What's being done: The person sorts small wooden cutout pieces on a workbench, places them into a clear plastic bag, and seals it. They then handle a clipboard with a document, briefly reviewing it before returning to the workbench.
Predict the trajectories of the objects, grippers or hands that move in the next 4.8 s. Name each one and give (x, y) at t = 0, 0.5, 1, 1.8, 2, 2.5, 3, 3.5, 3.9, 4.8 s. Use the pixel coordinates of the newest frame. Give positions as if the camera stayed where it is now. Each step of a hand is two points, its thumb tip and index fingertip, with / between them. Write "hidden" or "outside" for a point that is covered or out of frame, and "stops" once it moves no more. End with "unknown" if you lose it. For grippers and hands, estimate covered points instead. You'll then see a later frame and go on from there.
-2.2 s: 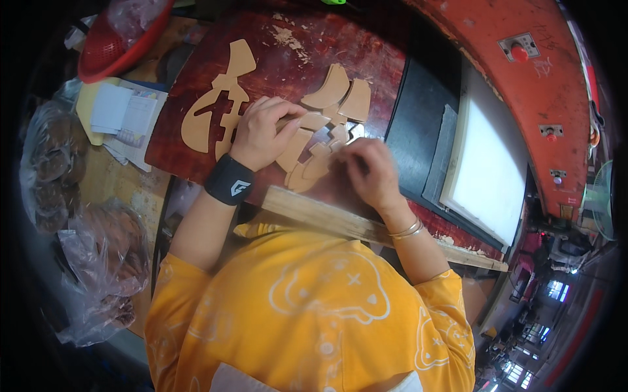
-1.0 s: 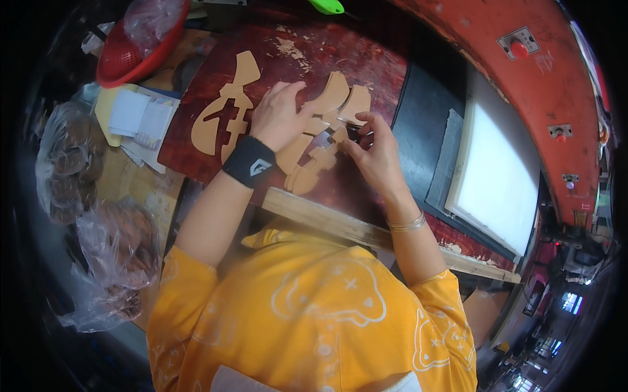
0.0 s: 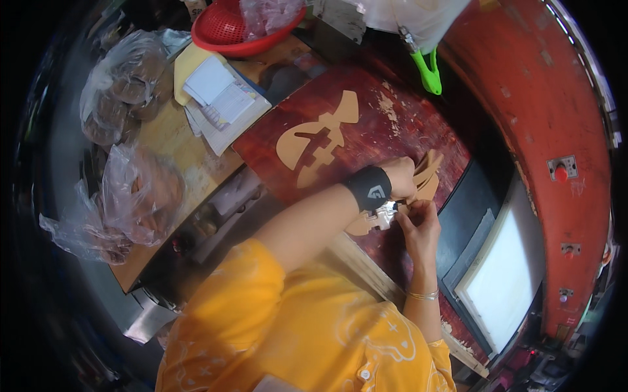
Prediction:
bunch of tan cutout pieces: (412, 186) (461, 184) (311, 283) (197, 288) (215, 284) (261, 294) (259, 268) (175, 212) (83, 186) (94, 172)
open clear plastic bag of cutouts: (142, 194) (142, 194) (142, 194) (142, 194) (142, 194) (142, 194) (142, 194) (142, 194) (139, 209) (113, 208)
left hand: (409, 198)/(405, 185) (437, 215)/(435, 193) (303, 305)/(304, 278) (201, 304)/(202, 286) (218, 298)/(218, 282) (257, 302)/(262, 298) (258, 285)/(257, 276) (135, 223)/(129, 209) (135, 211)/(120, 201) (98, 220)/(101, 214)
right hand: (401, 214)/(414, 207) (438, 220)/(454, 204) (321, 309)/(322, 290) (205, 300)/(205, 300) (220, 296)/(219, 296) (263, 305)/(262, 306) (266, 284)/(264, 285) (183, 227)/(180, 231) (91, 197)/(91, 192) (98, 180)/(97, 181)

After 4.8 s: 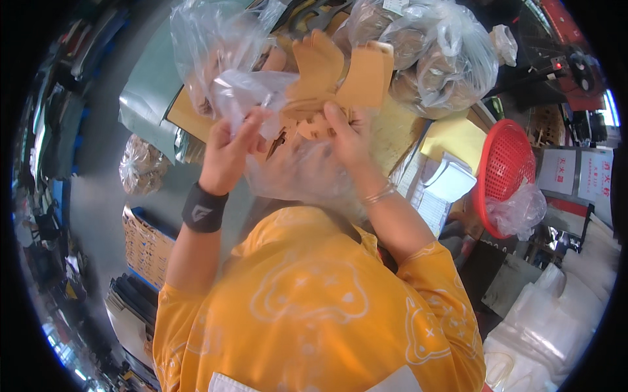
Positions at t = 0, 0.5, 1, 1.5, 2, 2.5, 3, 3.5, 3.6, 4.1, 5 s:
bunch of tan cutout pieces: (334, 86) (314, 159) (289, 154) (328, 154) (329, 155) (331, 152) (326, 152) (326, 142) (325, 141) (329, 154) (330, 152)
open clear plastic bag of cutouts: (289, 142) (280, 127) (288, 134) (296, 131) (296, 135) (303, 138) (320, 127) (319, 138) stops
left hand: (259, 123)/(268, 116) (207, 123)/(212, 84) (235, 155)/(250, 106) (241, 151)/(263, 102) (225, 146)/(253, 108) (231, 156)/(259, 110) (272, 166)/(259, 141) (299, 171)/(302, 165) (299, 169)/(302, 163) (310, 144)/(312, 138) (317, 133)/(327, 120)
right hand: (325, 105)/(319, 95) (325, 182)/(318, 171) (304, 166)/(301, 167) (341, 133)/(336, 132) (340, 140)/(338, 133) (341, 153)/(349, 139) (333, 161)/(340, 154) (324, 157)/(328, 159) (324, 156)/(328, 158) (431, 186)/(430, 176) (369, 142)/(375, 131)

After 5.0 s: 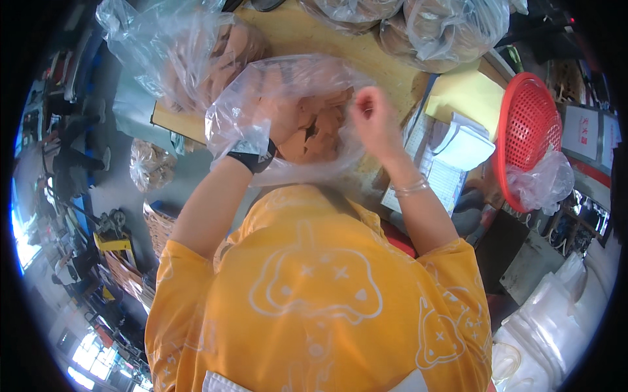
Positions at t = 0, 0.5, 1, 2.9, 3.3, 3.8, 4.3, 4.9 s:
bunch of tan cutout pieces: (314, 127) (314, 129) (311, 133) (312, 130) (310, 129) (319, 124) (306, 121) (307, 113)
left hand: (296, 108)/(306, 92) (298, 111)/(311, 100) (355, 212)/(359, 204) (313, 97)/(323, 84) (369, 224)/(359, 217) (319, 113)/(333, 94) (296, 145)/(292, 138) (278, 148)/(290, 130)
right hand: (357, 110)/(363, 96) (429, 117)/(434, 122) (415, 132)/(422, 131) (374, 75)/(374, 65) (374, 78)/(372, 67) (373, 81)/(371, 71) (370, 90)/(367, 81) (361, 89)/(358, 79)

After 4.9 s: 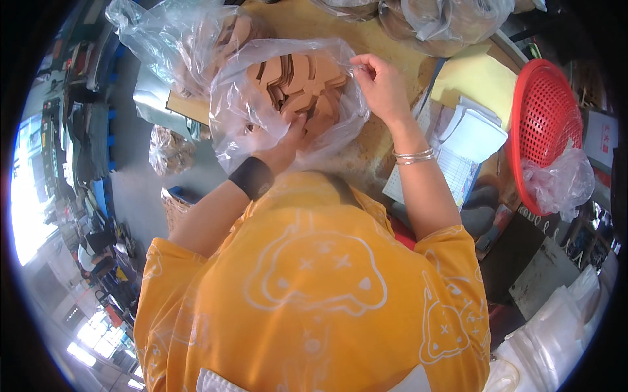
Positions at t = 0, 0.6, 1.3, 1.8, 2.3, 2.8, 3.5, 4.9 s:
open clear plastic bag of cutouts: (289, 103) (291, 106) (276, 92) (274, 98) (268, 106) stops
large glossy tan sheet: hidden hidden hidden hidden (233, 346) (233, 346) (233, 346) (160, 323)
left hand: (280, 132)/(293, 115) (351, 206)/(353, 201) (230, 132)/(236, 110) (236, 151)/(236, 147) (250, 255)/(252, 255) (241, 301)/(241, 303) (265, 341)/(266, 340) (234, 367)/(239, 375)
right hand: (357, 70)/(355, 61) (373, 60)/(379, 50) (268, 120)/(266, 108) (254, 164)/(254, 144) (256, 254)/(266, 252) (231, 294)/(238, 293) (232, 318)/(234, 314) (173, 358)/(173, 356)

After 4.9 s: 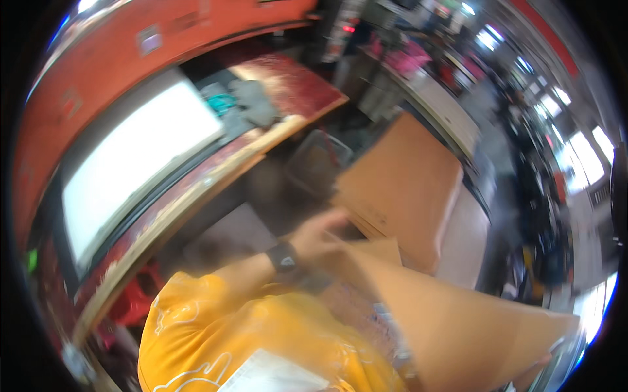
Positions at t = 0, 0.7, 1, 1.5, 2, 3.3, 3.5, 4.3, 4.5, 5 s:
large glossy tan sheet: (461, 328) (177, 194) (171, 199) (145, 177) (159, 173) (144, 145) (141, 144) (144, 162) stops
gray metal cutting die: (255, 101) (255, 101) (255, 101) (254, 100) (253, 98) (89, 176) (91, 175) (103, 200) (103, 200) (105, 212)
red sliding press table with wooden rail: (167, 201) (167, 201) (167, 201) (167, 201) (167, 201) (167, 201) (167, 201) (131, 245) (131, 239) (133, 245)
left hand: (335, 244)/(338, 216) (137, 311)/(143, 302) (112, 309)/(119, 298) (61, 212)/(60, 210) (139, 169)/(128, 152) (102, 229)/(101, 224) (102, 229)/(100, 225) (124, 262)/(123, 260) (123, 260)/(122, 259) (122, 264)/(122, 266)
right hand: (480, 299)/(480, 293) (240, 140)/(248, 141) (255, 184)/(259, 174) (194, 83)/(200, 77) (254, 127)/(254, 101) (94, 206)/(89, 185) (95, 206)/(90, 186) (156, 73)/(178, 52) (182, 40)/(214, 28) (169, 207)/(168, 199)

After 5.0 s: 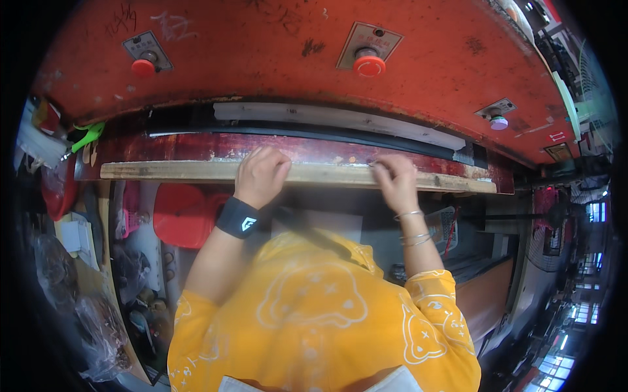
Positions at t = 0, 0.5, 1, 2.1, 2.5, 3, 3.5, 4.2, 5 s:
large glossy tan sheet: (380, 97) (380, 97) (380, 97) (368, 169) (370, 171) (366, 183) (361, 276) (361, 276) hidden
gray metal cutting die: (308, 96) (305, 113) (302, 132) (412, 186) (413, 211) (413, 211) (413, 211) hidden hidden
pair of tan cutout pieces: hidden hidden hidden (317, 185) (301, 191) (375, 129) (273, 234) (150, 376) (89, 321)
red sliding press table with wooden rail: (309, 155) (306, 151) (302, 280) (302, 280) (302, 280) (302, 280) (302, 280) (302, 280) hidden
left hand: (285, 163)/(283, 165) (288, 162)/(287, 162) (273, 199)/(271, 189) (290, 186)/(283, 165) (292, 183)/(303, 178) (269, 198)/(273, 186) (287, 259)/(220, 221) (147, 385)/(135, 371) (98, 317)/(91, 315)
right hand: (385, 165)/(387, 156) (368, 174)/(372, 165) (295, 171)/(312, 121) (399, 214)/(412, 181) (306, 212)/(314, 170) (414, 141)/(399, 106) (289, 258)/(235, 153) (140, 377)/(147, 375) (74, 319)/(76, 318)

